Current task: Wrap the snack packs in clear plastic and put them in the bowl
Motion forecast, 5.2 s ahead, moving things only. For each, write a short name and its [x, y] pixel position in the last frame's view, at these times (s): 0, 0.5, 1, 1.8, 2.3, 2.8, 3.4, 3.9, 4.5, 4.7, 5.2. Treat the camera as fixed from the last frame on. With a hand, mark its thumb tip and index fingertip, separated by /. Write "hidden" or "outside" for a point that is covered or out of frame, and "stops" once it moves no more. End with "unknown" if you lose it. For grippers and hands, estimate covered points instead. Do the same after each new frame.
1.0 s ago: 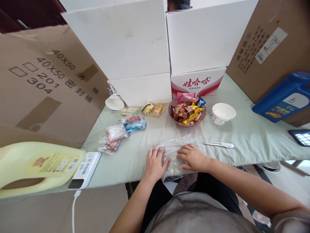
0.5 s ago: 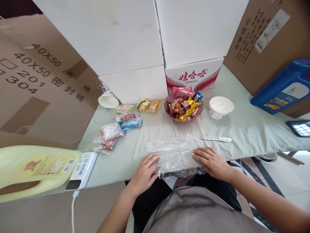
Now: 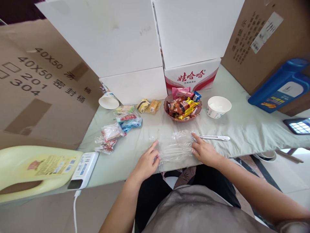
clear plastic bag: [175, 149] [175, 145] [175, 145] [179, 147] [175, 148] [178, 147] [178, 146] [188, 151] [180, 145] [181, 144] [181, 139]
left hand: [158, 158]/[159, 161] [155, 148]/[154, 149] [154, 144]/[153, 141] [181, 160]/[181, 143] [156, 169]/[159, 162] [154, 147]/[156, 146] [175, 158]/[171, 144] [193, 174]/[195, 165] [180, 163]/[181, 148] [179, 151]/[181, 147] [179, 144]/[182, 141]
right hand: [194, 150]/[194, 152] [194, 141]/[192, 140] [194, 139]/[194, 135] [190, 144]/[187, 135] [197, 167]/[192, 149] [200, 141]/[198, 141] [186, 163]/[185, 142] [214, 166]/[206, 167] [179, 135]/[175, 130] [179, 136]/[174, 132] [185, 161]/[181, 147]

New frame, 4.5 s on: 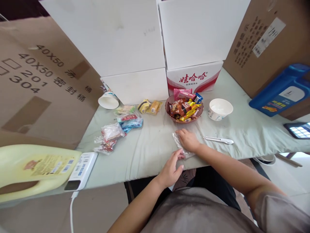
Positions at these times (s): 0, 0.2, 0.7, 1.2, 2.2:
clear plastic bag: [181, 147] [182, 146] [182, 141] [187, 149] [192, 138]
left hand: [181, 166]/[182, 150] [180, 153]/[183, 149] [180, 146]/[183, 143] [184, 150]/[187, 141] [178, 147]/[181, 142]
right hand: [180, 136]/[176, 132] [180, 137]/[175, 133] [186, 163]/[182, 149] [192, 156]/[186, 156] [198, 139]/[193, 140]

